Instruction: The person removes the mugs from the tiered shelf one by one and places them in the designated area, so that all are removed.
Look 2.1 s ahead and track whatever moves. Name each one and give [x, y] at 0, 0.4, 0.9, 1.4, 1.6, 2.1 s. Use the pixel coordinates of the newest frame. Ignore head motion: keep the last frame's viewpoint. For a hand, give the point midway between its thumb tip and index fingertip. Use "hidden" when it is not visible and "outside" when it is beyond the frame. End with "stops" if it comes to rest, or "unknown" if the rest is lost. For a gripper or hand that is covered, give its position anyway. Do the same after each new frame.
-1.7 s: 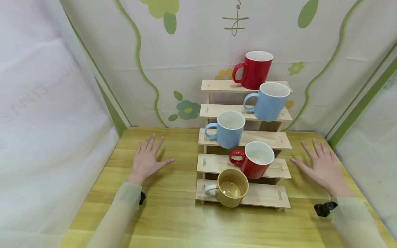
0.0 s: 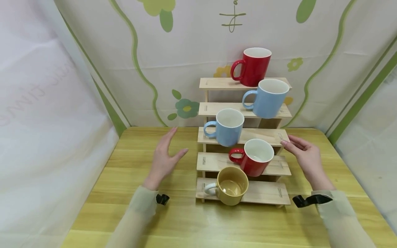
left hand: [182, 138] [187, 130] [191, 120] [198, 99] [202, 92] [217, 65]

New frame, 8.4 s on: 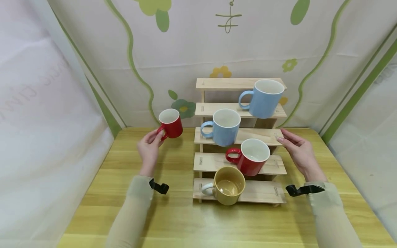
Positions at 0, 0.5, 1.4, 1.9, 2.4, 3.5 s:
red mug: [171, 123] [175, 131] [179, 131] [179, 131] [179, 131] hidden
left hand: [161, 130] [168, 139] [175, 138] [170, 137] [165, 122] [204, 103]

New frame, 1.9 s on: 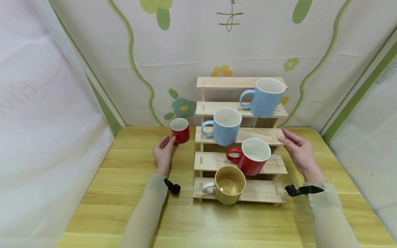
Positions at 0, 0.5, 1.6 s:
left hand: [171, 136] [166, 121] [205, 102]

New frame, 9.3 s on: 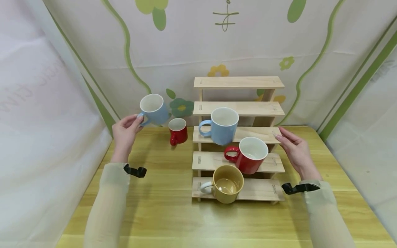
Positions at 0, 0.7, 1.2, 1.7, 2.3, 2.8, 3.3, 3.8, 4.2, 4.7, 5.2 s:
light blue mug: [154, 110] [153, 118] [156, 125] [161, 128] stops
left hand: [140, 116] [140, 125] [144, 132] [150, 135] [151, 136] [152, 137] [148, 135] [150, 122] [164, 119] [175, 121] [182, 122]

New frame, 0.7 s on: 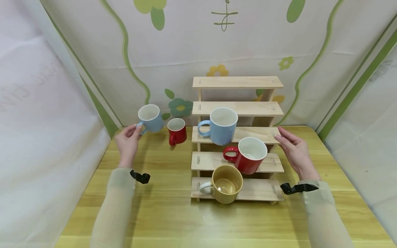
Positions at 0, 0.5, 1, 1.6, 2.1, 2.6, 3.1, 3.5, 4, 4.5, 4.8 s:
light blue mug: [151, 118] [154, 125] [159, 128] stops
left hand: [138, 126] [143, 133] [149, 136] [150, 137] [151, 137] [147, 135] [149, 122] [163, 119] [174, 121] [181, 122] [188, 124]

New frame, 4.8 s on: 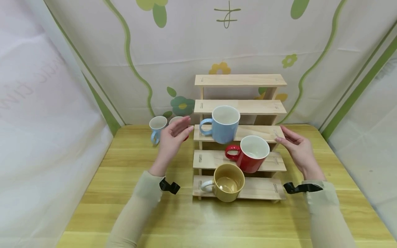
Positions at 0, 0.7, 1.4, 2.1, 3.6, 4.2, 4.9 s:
light blue mug: [225, 124] [225, 124] [225, 124] [225, 124] [197, 120] [178, 123] [157, 129]
left hand: [190, 122] [206, 125] [209, 121] [211, 120] [181, 124] [162, 128] [142, 137]

